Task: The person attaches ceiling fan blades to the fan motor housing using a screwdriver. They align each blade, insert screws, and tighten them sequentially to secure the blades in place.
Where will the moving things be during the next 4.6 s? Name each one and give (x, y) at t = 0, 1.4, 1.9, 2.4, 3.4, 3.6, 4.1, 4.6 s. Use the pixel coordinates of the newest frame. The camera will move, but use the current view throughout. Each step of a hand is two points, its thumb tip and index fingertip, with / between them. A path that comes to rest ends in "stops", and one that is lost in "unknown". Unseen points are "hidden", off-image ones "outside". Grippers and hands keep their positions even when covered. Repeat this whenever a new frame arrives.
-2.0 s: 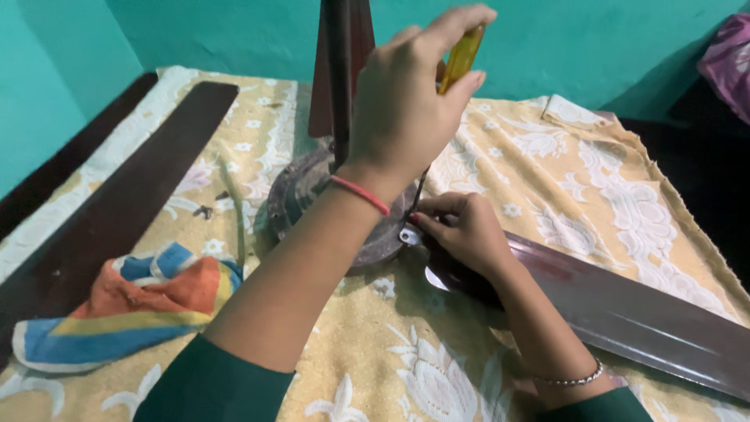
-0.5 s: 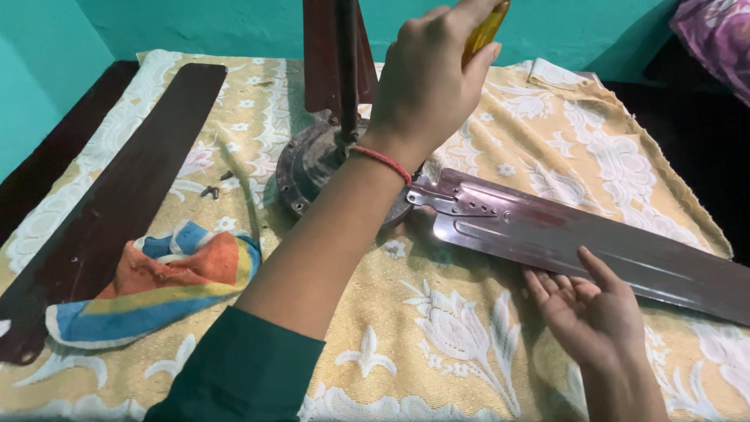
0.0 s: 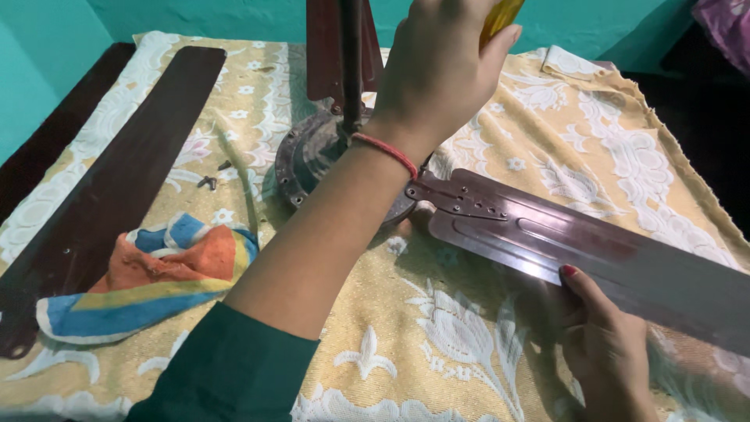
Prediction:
yellow-handled screwdriver: (492, 26) (480, 16) (482, 17) (484, 3) (464, 9) (466, 1) (470, 7) (461, 65)
left hand: (518, 29)/outside (511, 13)/outside (509, 18)/outside outside outside outside outside outside
right hand: (575, 278)/(579, 261) (584, 264)/(588, 250) (584, 266)/(582, 262) (577, 268)/(576, 262) (581, 263)/(576, 258) (580, 265)/(578, 256) (575, 266)/(571, 257) (572, 260)/(571, 253)

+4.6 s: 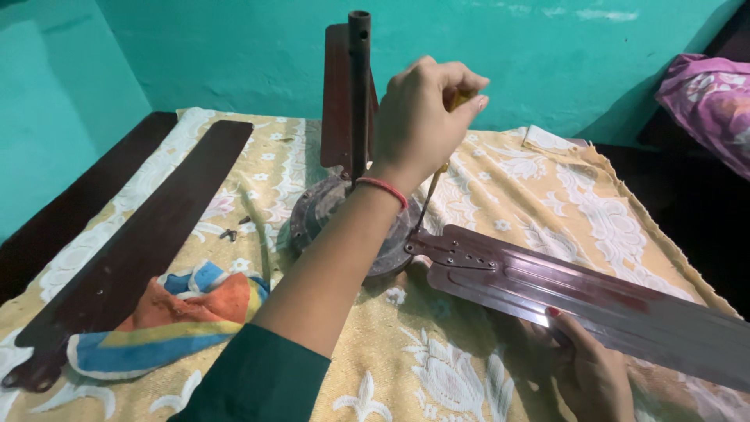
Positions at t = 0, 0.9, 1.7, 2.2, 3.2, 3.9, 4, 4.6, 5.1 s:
yellow-handled screwdriver: (445, 147) (442, 131) (440, 128) (442, 124) (450, 135) (451, 144) (454, 139) (440, 113) (459, 119)
glossy maroon fan blade: (584, 300) (588, 301) (586, 299) (589, 302) (595, 292) (605, 282) (608, 280) (599, 271) (584, 273)
left hand: (481, 94)/(477, 83) (470, 96)/(468, 76) (471, 102)/(465, 82) (471, 106)/(454, 88) (479, 107)/(473, 78) (481, 111)/(471, 79) (479, 105)/(474, 77) (465, 82)/(453, 55) (490, 108)/(486, 82)
right hand: (558, 312)/(558, 305) (558, 314)/(553, 308) (561, 317)/(552, 313) (560, 313)/(553, 307) (566, 298)/(557, 293) (571, 292)/(561, 282) (570, 291)/(560, 282) (570, 283)/(569, 272) (557, 284)/(559, 271)

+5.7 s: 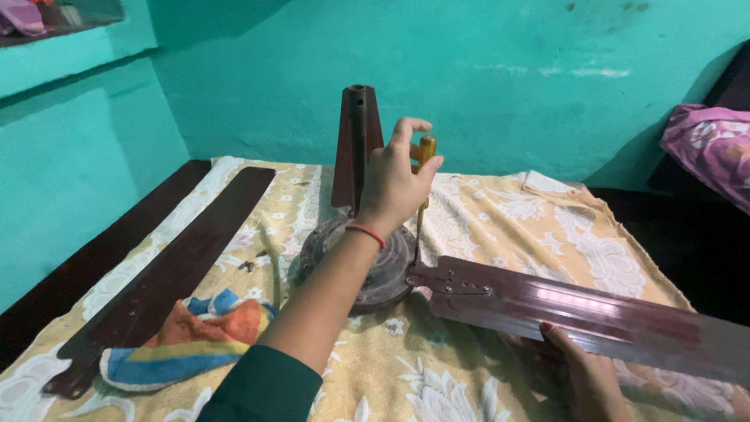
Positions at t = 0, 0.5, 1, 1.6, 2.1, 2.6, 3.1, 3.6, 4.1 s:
yellow-handled screwdriver: (423, 188) (428, 183) (426, 178) (432, 171) (417, 169) (420, 175) (421, 193) (418, 190) (420, 185)
left hand: (442, 154)/(428, 128) (447, 164)/(444, 132) (445, 167)/(443, 139) (447, 166)/(455, 134) (430, 161)/(435, 128) (440, 163)/(428, 137) (444, 158)/(440, 137) (436, 150)/(432, 123) (442, 154)/(445, 130)
right hand: (550, 325)/(550, 316) (550, 325)/(546, 317) (549, 324)/(539, 322) (512, 300)/(514, 297) (512, 310)/(506, 303) (513, 313)/(507, 307) (510, 317)/(508, 308) (511, 317)/(505, 311) (512, 318)/(504, 314)

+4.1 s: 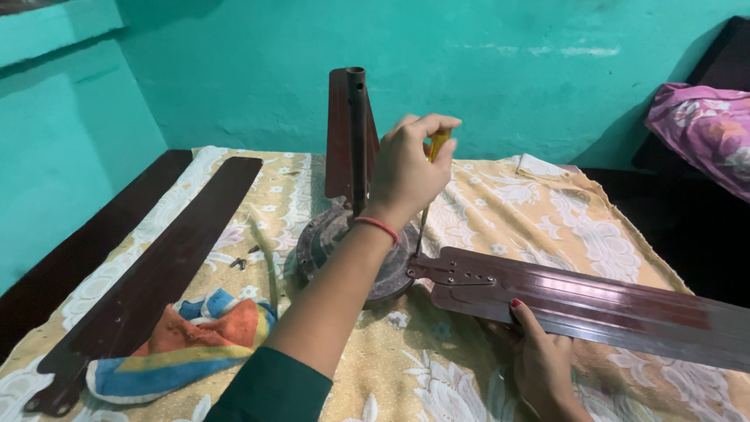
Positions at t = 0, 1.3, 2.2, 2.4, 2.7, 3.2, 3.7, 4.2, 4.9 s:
yellow-handled screwdriver: (430, 176) (424, 185) (424, 143) (416, 148) (426, 162) (434, 200) (428, 214) (433, 204) (510, 241)
left hand: (452, 142)/(455, 118) (446, 147)/(454, 125) (440, 120)/(436, 160) (435, 127)/(430, 160) (444, 140)/(433, 151) (429, 233)/(421, 228) (418, 254)/(414, 245) (424, 267)/(410, 242) (426, 260)/(414, 245)
right hand: (520, 306)/(510, 302) (519, 307)/(513, 301) (514, 313)/(511, 303) (517, 314)/(509, 307) (511, 308)/(495, 341) (427, 204)/(436, 186) (428, 213)/(446, 189) (421, 212)/(437, 190) (525, 255)/(522, 237)

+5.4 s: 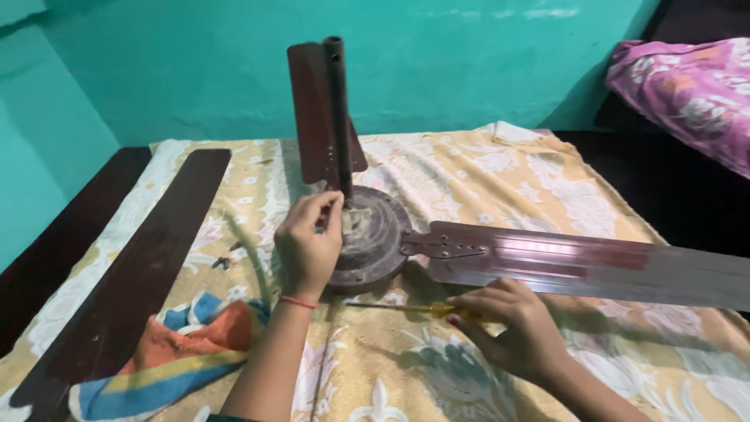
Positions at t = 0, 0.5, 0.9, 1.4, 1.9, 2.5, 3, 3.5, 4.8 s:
yellow-handled screwdriver: (436, 309) (411, 326) stops
glossy maroon fan blade: (577, 264) (546, 265) (537, 262) (521, 263) (521, 266) (520, 243) (531, 225) (540, 227) (548, 225)
round fan motor with downrod: (352, 237) (337, 239) (339, 237) (339, 237) (339, 235) (341, 236) (346, 240) (346, 236) (346, 233)
left hand: (339, 203)/(335, 197) (354, 225)/(331, 192) (379, 261)/(324, 190) (377, 255)/(323, 194) (376, 255)/(323, 193) (385, 250)/(326, 195) (387, 255)/(330, 195) (392, 254)/(327, 188) (392, 246)/(328, 193)
right hand: (456, 320)/(451, 304) (459, 293)/(437, 263) (455, 303)/(435, 263) (461, 303)/(431, 263) (461, 314)/(432, 267) (450, 294)/(434, 257) (489, 262)/(499, 261) (506, 233)/(493, 235) (507, 233)/(492, 242)

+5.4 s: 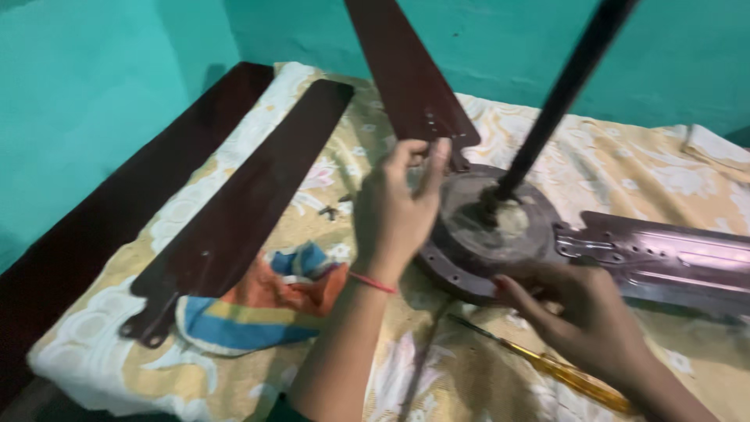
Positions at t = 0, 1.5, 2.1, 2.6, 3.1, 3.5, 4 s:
small dark screw: (328, 212) (569, 231) (580, 241) (560, 244) stops
left hand: (444, 149)/(427, 153) (498, 192)/(490, 196) (511, 228)/(508, 227) (522, 230)/(516, 230) (526, 231)/(517, 231) outside/(592, 392) (589, 411)/(598, 376)
right hand: (503, 287)/(496, 279) (580, 246)/(580, 230) (596, 254)/(599, 235) (582, 259)/(575, 238) (570, 255)/(574, 258) (574, 257)/(575, 245) (573, 257)/(577, 234)

